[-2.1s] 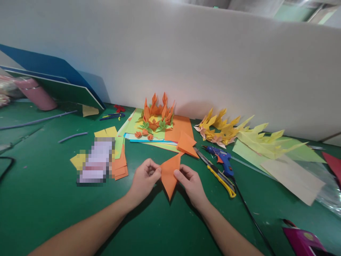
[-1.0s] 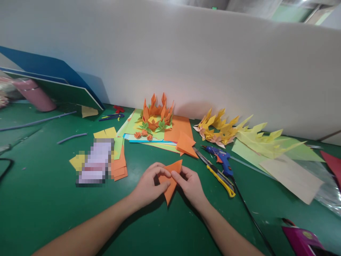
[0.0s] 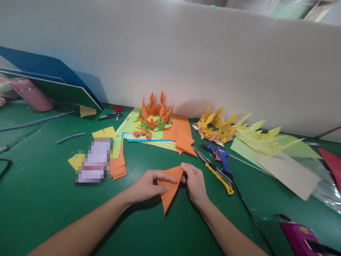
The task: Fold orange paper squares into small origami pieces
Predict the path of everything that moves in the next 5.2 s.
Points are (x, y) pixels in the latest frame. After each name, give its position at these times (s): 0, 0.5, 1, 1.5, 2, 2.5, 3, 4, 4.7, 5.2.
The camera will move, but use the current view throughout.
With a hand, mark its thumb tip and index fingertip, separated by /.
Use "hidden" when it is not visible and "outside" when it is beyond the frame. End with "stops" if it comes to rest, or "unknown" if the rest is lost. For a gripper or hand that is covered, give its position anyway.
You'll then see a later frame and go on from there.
folded orange paper square: (170, 185) (166, 176) (163, 171) (157, 165) (152, 157) (169, 166) (170, 168) (168, 164) (167, 169) (167, 167)
left hand: (168, 188)/(178, 183) (168, 179)/(173, 166) (167, 176)/(170, 160) (161, 167)/(159, 152) (155, 158)/(151, 147) (170, 178)/(169, 160) (172, 178)/(167, 168) (159, 163)/(155, 156) (162, 170)/(162, 161) (161, 170)/(162, 163)
right hand: (180, 162)/(183, 178) (171, 169)/(175, 181) (170, 172)/(176, 183) (170, 172)/(175, 184) (179, 167)/(180, 180) (175, 169)/(173, 166) (170, 177)/(177, 152) (183, 167)/(178, 169) (176, 169)/(173, 168) (174, 172)/(172, 167)

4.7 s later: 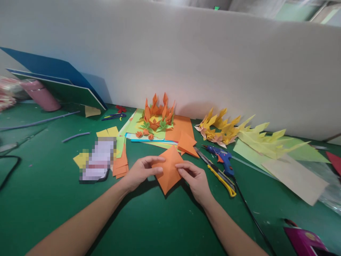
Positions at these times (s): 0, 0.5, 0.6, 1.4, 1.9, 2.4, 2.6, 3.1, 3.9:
folded orange paper square: (169, 169) (169, 167) (169, 168) (169, 173) (167, 175) (167, 177) (166, 178) (168, 186) (168, 187)
left hand: (164, 169)/(165, 161) (163, 169)/(164, 162) (163, 169)/(164, 164) (165, 172)/(167, 174) (166, 171)/(168, 173) (167, 174)/(170, 177) (167, 177)/(169, 180) (166, 179)/(167, 181) (168, 174)/(168, 177)
right hand: (178, 169)/(175, 168) (176, 172)/(174, 167) (176, 171)/(174, 165) (172, 172)/(170, 169) (171, 173)/(169, 174) (173, 175)/(170, 177) (173, 176)/(170, 179) (171, 177)/(169, 181) (170, 178)/(168, 176)

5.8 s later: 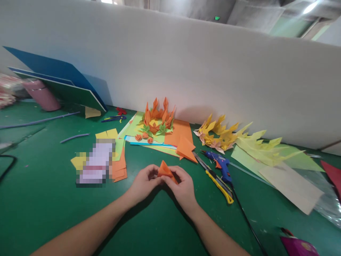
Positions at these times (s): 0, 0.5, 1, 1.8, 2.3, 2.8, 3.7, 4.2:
folded orange paper square: (166, 172) (165, 172) (166, 173) (162, 176) (162, 177) (163, 180) stops
left hand: (168, 179)/(163, 175) (169, 179)/(164, 174) (163, 169)/(163, 173) (161, 169)/(160, 174) (162, 170)/(160, 175) (162, 174)/(161, 177) (165, 178)/(157, 177) (166, 178)/(157, 177)
right hand: (163, 176)/(163, 174) (165, 174)/(164, 176) (165, 174)/(165, 178) (161, 178)/(161, 179) (162, 178)/(161, 180) (161, 181)/(163, 183) stops

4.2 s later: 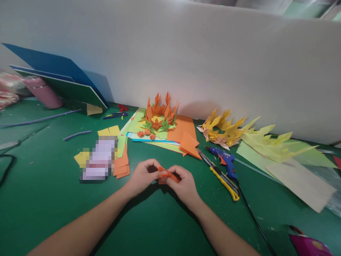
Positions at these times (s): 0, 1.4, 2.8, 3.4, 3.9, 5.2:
folded orange paper square: (166, 176) (166, 178) (170, 181) (170, 186) (172, 188) (163, 177)
left hand: (169, 174)/(160, 173) (164, 165)/(156, 170) (165, 169)/(168, 171) (167, 173)/(169, 174) (168, 174)/(169, 179) (164, 165)/(162, 167)
right hand: (163, 177)/(166, 180) (161, 178)/(166, 183) (170, 168)/(171, 169) (169, 170)/(169, 173) (170, 170)/(173, 176) (163, 177)/(166, 168)

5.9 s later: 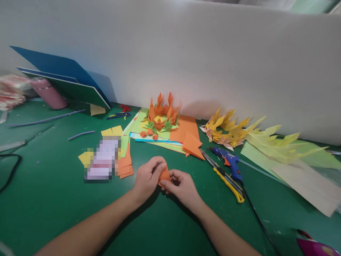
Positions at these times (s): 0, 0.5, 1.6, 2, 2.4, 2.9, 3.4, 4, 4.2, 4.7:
folded orange paper square: (165, 176) (165, 177) (155, 173) (160, 173) (164, 165) (166, 169) (167, 167) (169, 167) (166, 169) (165, 170)
left hand: (162, 163)/(165, 166) (161, 160)/(162, 162) (157, 156)/(156, 159) (159, 155)/(161, 158) (167, 162)/(161, 158) (168, 164)/(160, 157) (167, 162)/(164, 162) (170, 169)/(168, 161) (168, 164)/(168, 161) (168, 165)/(166, 161)
right hand: (159, 181)/(163, 183) (158, 183)/(162, 187) (167, 174)/(166, 190) (162, 178)/(167, 188) (167, 173)/(166, 174) (173, 169)/(174, 163) (173, 168)/(175, 163) (174, 167)/(175, 163) stops

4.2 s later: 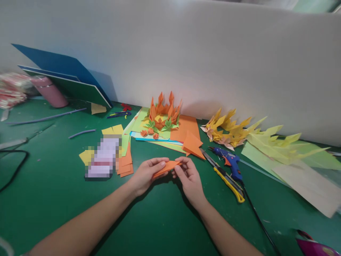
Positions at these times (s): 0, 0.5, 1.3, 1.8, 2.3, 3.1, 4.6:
folded orange paper square: (167, 168) (166, 169) (169, 168) (171, 171) (172, 174) (169, 174) (168, 174)
left hand: (168, 163)/(168, 160) (168, 164)/(167, 161) (171, 165)/(166, 157) (173, 168)/(168, 167) (174, 165)/(169, 169) (174, 164)/(171, 173) (175, 166)/(171, 172)
right hand: (176, 165)/(176, 162) (177, 164)/(175, 163) (177, 168)/(176, 164) (178, 172)/(175, 170) (178, 172)/(175, 172) (177, 170)/(173, 171) (174, 170)/(170, 170)

